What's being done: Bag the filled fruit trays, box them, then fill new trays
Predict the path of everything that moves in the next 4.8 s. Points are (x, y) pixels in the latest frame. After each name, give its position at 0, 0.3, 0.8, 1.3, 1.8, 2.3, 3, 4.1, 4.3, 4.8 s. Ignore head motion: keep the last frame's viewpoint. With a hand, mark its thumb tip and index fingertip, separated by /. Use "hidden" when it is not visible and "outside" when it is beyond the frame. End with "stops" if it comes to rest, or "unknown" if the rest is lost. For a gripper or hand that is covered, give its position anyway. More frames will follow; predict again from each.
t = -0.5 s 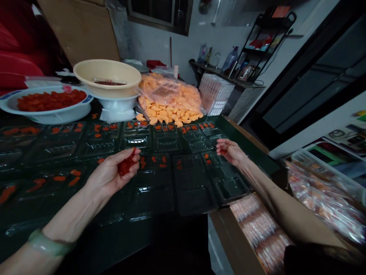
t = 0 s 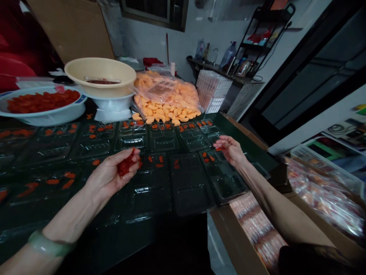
handful of orange dried fruit pieces: (126, 165) (127, 164) (128, 164) (137, 162) (164, 166) (187, 172) (224, 164) (212, 152) (209, 152) (218, 161)
left hand: (133, 153)/(137, 153) (134, 154)/(139, 153) (135, 153)/(140, 152) (145, 153)/(149, 151) (175, 154)/(177, 158) (198, 158)/(197, 165) (231, 152)/(232, 160) (218, 145)/(220, 145) (214, 145)/(217, 144) (228, 146)/(220, 156)
right hand: (221, 145)/(221, 138) (222, 147)/(222, 140) (222, 143)/(223, 138) (244, 135)/(242, 140) (217, 146)/(215, 141) (233, 145)/(233, 146) (230, 157)/(226, 159) (241, 147)/(239, 147) (239, 145)/(237, 143) (225, 155)/(224, 158)

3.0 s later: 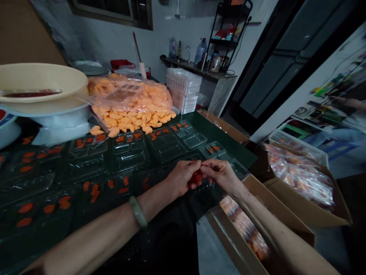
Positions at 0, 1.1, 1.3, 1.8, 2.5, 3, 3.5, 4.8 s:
handful of orange dried fruit pieces: (196, 177) (184, 162) (181, 164) (191, 174) (164, 179) (101, 264) hidden (117, 248)
left hand: (203, 161)/(204, 171) (190, 153)/(192, 153) (185, 154)/(188, 153) (199, 154)/(193, 166) (168, 167)/(170, 169) (118, 218)/(108, 239) unknown
right hand: (201, 169)/(199, 170) (219, 147)/(217, 147) (216, 145)/(214, 144) (195, 167)/(196, 169) (183, 170)/(181, 162) (100, 251)/(104, 257) outside (132, 232)/(133, 226)

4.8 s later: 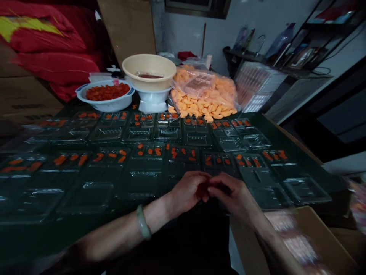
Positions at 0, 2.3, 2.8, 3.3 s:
cream plastic basin: (149, 71) (149, 71) (151, 71) (147, 64)
clear plastic tray: (149, 76) (137, 45) (121, 68) (108, 89)
left hand: (208, 180)/(213, 179) (127, 56)/(130, 58) unknown
right hand: (212, 185)/(210, 182) (181, 99)/(181, 108) (154, 81)/(152, 85) (155, 91)/(152, 90)

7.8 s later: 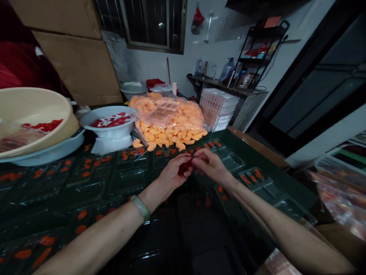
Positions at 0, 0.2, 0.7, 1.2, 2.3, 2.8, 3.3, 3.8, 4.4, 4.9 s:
handful of red fruit pieces: (185, 167) (191, 180) (217, 186) (216, 193) (170, 181) (174, 192) (193, 225) outside outside outside
left hand: (191, 159)/(190, 155) (198, 170)/(196, 167) (222, 178)/(222, 178) (224, 186)/(224, 182) (174, 175)/(175, 170) (181, 184)/(181, 178) (206, 209)/(202, 201) (201, 255)/(198, 251) (139, 263)/(153, 261) (123, 243)/(124, 250)
right hand: (199, 153)/(200, 153) (202, 176)/(203, 178) (261, 180)/(261, 182) (226, 193)/(226, 195) (208, 140)/(207, 142) (183, 171)/(179, 175) (235, 197)/(226, 191) (191, 271)/(187, 260) (202, 209)/(201, 212) (121, 265)/(125, 266)

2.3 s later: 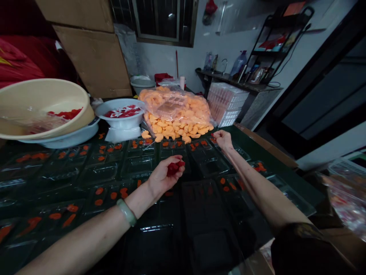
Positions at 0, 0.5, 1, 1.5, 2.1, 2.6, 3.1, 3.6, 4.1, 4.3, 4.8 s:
handful of red fruit pieces: (174, 167) (178, 176) (194, 204) (183, 255) (143, 251) (122, 240) (109, 212) (100, 201) (86, 200) (87, 213) (106, 254)
left hand: (179, 162)/(180, 157) (185, 169)/(185, 164) (206, 191)/(203, 185) (200, 226)/(198, 225) (146, 229)/(159, 229) (135, 210)/(135, 217) (118, 190)/(119, 192) (102, 180)/(105, 188) (86, 184)/(95, 185) (91, 194)/(103, 193) (119, 217)/(127, 233)
right hand: (213, 133)/(211, 136) (187, 158)/(183, 163) (235, 186)/(227, 180) (191, 237)/(187, 229) (203, 195)/(202, 198) (132, 227)/(135, 229) (169, 142)/(171, 144) (101, 188)/(106, 192) (138, 142)/(138, 143) (118, 157)/(121, 161) (118, 230)/(120, 231)

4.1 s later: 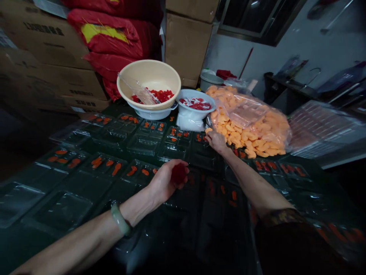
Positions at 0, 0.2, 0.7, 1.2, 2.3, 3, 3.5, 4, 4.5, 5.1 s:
handful of red fruit pieces: (179, 173) (182, 185) (203, 232) (196, 235) (161, 203) (133, 191) (139, 211) (150, 214) (163, 208) (137, 201)
left hand: (182, 160)/(186, 164) (187, 171)/(193, 175) (217, 207)/(214, 223) (216, 216)/(209, 229) (168, 191)/(169, 190) (140, 171)/(140, 175) (152, 193)/(150, 197) (160, 192)/(168, 195) (173, 181)/(174, 202) (150, 175)/(155, 183)
right hand: (207, 136)/(207, 137) (202, 147)/(199, 149) (213, 217)/(212, 218) (215, 221)/(210, 219) (206, 172)/(207, 175) (163, 117)/(166, 117) (154, 206)/(146, 206) (181, 171)/(180, 172) (173, 190)/(172, 191) (181, 130)/(180, 130)

